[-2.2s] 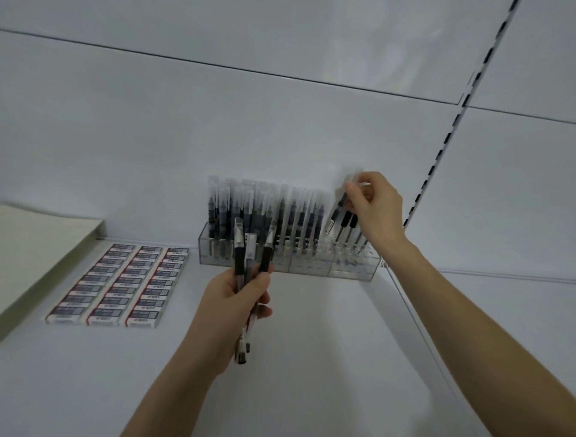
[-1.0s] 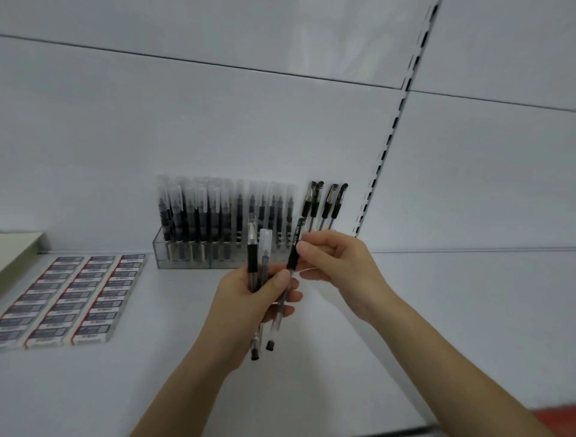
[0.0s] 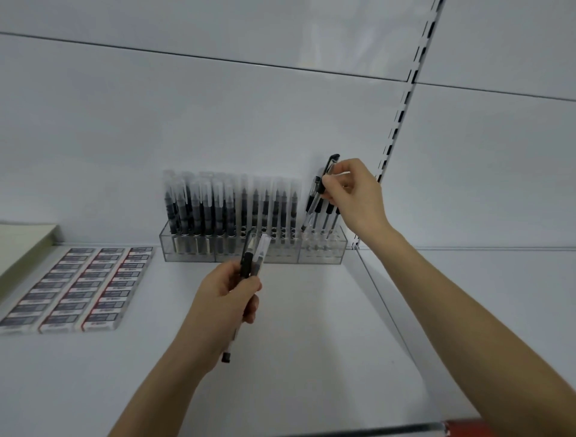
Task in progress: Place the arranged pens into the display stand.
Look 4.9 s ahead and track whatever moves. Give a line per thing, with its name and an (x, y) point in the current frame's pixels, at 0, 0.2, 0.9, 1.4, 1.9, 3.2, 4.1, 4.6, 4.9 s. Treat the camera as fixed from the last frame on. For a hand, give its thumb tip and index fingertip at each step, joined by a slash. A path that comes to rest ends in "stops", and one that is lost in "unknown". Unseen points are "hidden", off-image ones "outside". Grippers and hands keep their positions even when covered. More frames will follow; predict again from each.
black gel pen: (319, 193) (316, 195) (308, 208) (308, 208) (308, 208) hidden hidden hidden hidden
clear-capped pen: (255, 266) (255, 265) (271, 271) (275, 199) (247, 219) hidden hidden hidden hidden
black gel pen: (241, 288) (240, 288) (252, 285) (204, 281) (194, 276) (321, 202) hidden hidden hidden
left hand: (256, 277)/(264, 274) (258, 276)/(267, 271) (267, 270)/(269, 263) (213, 267)/(220, 272) (199, 271)/(208, 257) (266, 329)/(262, 288) (274, 330)/(266, 299) outside/(467, 393) outside
right hand: (326, 175)/(330, 171) (320, 179)/(324, 176) (278, 243)/(275, 252) (291, 168)/(289, 169) (237, 193)/(241, 202) (323, 179)/(324, 183) (380, 269)/(385, 258) outside outside

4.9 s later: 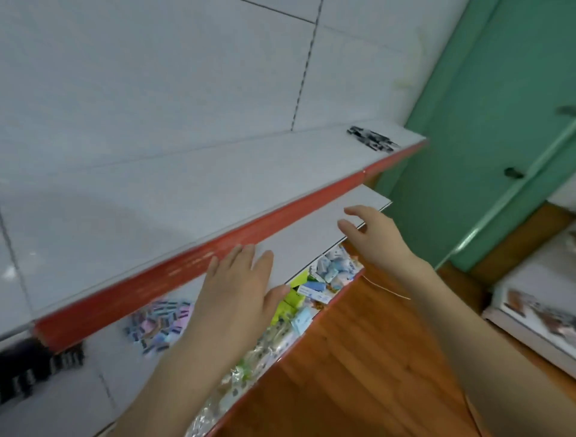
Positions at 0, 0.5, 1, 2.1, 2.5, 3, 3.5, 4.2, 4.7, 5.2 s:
clear-capped pen: hidden hidden hidden (379, 135) (379, 135) (385, 137) (393, 137) (406, 112) (407, 129) (415, 200)
bunch of black pens: hidden (364, 138) (364, 138) (368, 135) (370, 133) (365, 136) (370, 136) (378, 134) (396, 157) (415, 263)
left hand: (290, 277)/(273, 243) (392, 236)/(380, 213) (412, 181)/(402, 170) (375, 139)/(370, 139) (372, 137)/(378, 134) (367, 140)/(373, 137) (374, 142)/(379, 137) (385, 130)/(387, 131) (409, 146)/(403, 147) (431, 232)/(417, 237)
right hand: (339, 217)/(343, 204) (422, 207)/(423, 201) (433, 169)/(433, 166) (385, 137)/(383, 137) (376, 133)/(376, 136) (380, 138)/(385, 140) (383, 141)/(395, 136) (400, 111)/(401, 112) (400, 127)/(401, 126) (415, 177)/(396, 166)

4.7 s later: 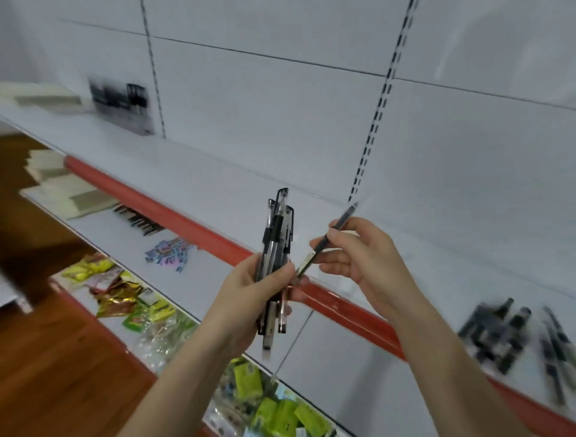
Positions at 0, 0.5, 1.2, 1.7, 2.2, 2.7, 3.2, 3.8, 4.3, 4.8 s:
clear-capped pen: (328, 239) (35, 197) (46, 122) (84, 101) (97, 84) (108, 94) hidden hidden hidden hidden
bunch of black pens: (275, 266) outside outside outside (28, 101) (48, 98) (59, 95) (74, 101) (79, 103) (83, 102)
black gel pen: hidden hidden hidden hidden (19, 87) (40, 84) (50, 80) (113, 83) (132, 100) (96, 79)
left hand: (296, 265)/(297, 262) outside/(8, 230) outside outside/(1, 115) (31, 97)/(36, 98) (50, 94)/(52, 93) (58, 92)/(62, 91) (74, 95)/(77, 97) (78, 100)/(82, 100) (79, 97)/(86, 97)
right hand: (326, 230)/(326, 227) (38, 168)/(62, 155) (48, 107)/(56, 102) (87, 93)/(96, 87) (104, 78)/(107, 73) (114, 87)/(116, 85) (105, 87)/(115, 91) (120, 79)/(118, 78) (138, 99)/(137, 103) (90, 87)/(86, 87)

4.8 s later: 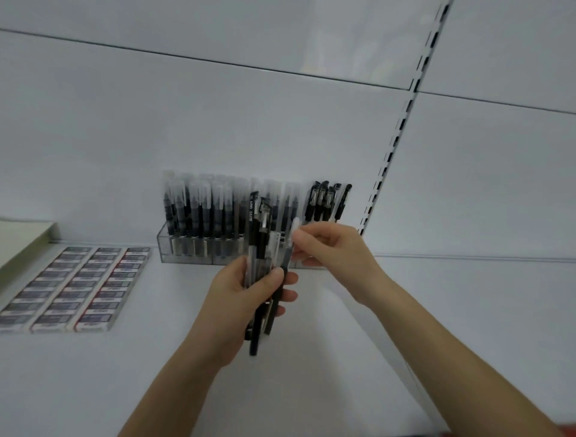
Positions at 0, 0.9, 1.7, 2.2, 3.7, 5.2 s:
bunch of black pens: (260, 272) (192, 278) (200, 271) (196, 270) (252, 255) hidden
clear-capped pen: (284, 270) (266, 219) hidden hidden hidden hidden
clear-capped pen: hidden (212, 277) (293, 200) (271, 219) hidden hidden
black gel pen: hidden hidden (215, 261) (221, 265) (352, 203) hidden
black gel pen: hidden hidden hidden (204, 263) (262, 250) (331, 199)
black gel pen: hidden hidden hidden (183, 270) (247, 255) (240, 259)
left hand: (278, 268)/(285, 260) (213, 272)/(219, 267) (217, 267)/(225, 271) (216, 273)/(221, 267) (262, 257)/(267, 273) (245, 260)/(262, 267)
right hand: (292, 232)/(288, 238) (261, 198)/(265, 203) (313, 169)/(311, 172) (272, 197)/(273, 205) (367, 179)/(364, 182) (343, 170)/(346, 173)

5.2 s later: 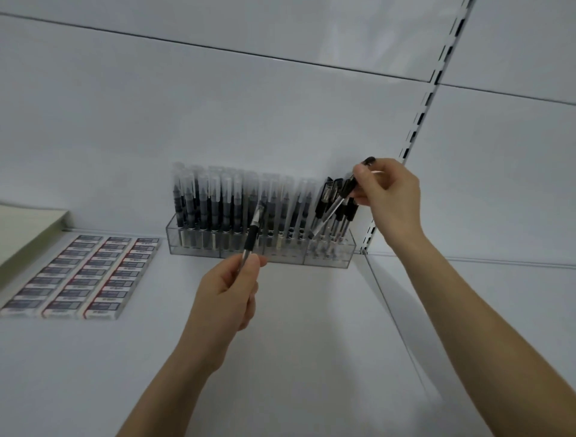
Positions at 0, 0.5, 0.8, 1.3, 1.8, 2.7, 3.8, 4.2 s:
black gel pen: (343, 196) (324, 202) (321, 208) (318, 212) (318, 212) (318, 212) hidden hidden
black gel pen: (247, 254) (247, 252) (251, 248) (260, 245) (338, 210) (329, 215) hidden hidden
left hand: (252, 254)/(269, 263) (240, 255)/(263, 264) (244, 250)/(266, 261) (254, 248)/(274, 258) (289, 293)/(277, 265) (278, 312)/(269, 282) outside outside
right hand: (356, 165)/(359, 168) (330, 174)/(332, 178) (322, 184)/(328, 193) (331, 189)/(326, 208) (369, 170)/(367, 169) (326, 189)/(331, 189) outside outside

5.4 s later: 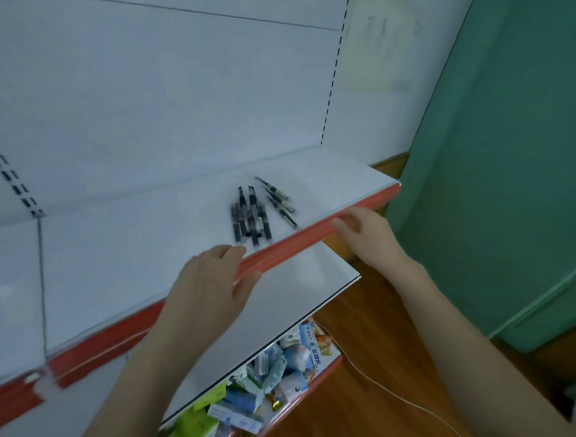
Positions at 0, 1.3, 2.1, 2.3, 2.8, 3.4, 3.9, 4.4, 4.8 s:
bunch of black pens: (249, 219) (250, 198) (231, 199) (197, 245) outside hidden hidden hidden hidden
small bunch of clear-capped pens: (279, 202) (289, 187) (290, 165) (244, 218) outside hidden hidden hidden hidden
clear-capped pen: hidden hidden (296, 155) (254, 208) outside hidden hidden hidden hidden
left hand: (257, 278)/(242, 268) (250, 209)/(235, 203) (242, 189)/(248, 184) (216, 221)/(210, 229) outside unknown
right hand: (332, 217)/(334, 212) (284, 188)/(293, 188) (275, 154)/(270, 163) (232, 213)/(229, 230) outside unknown

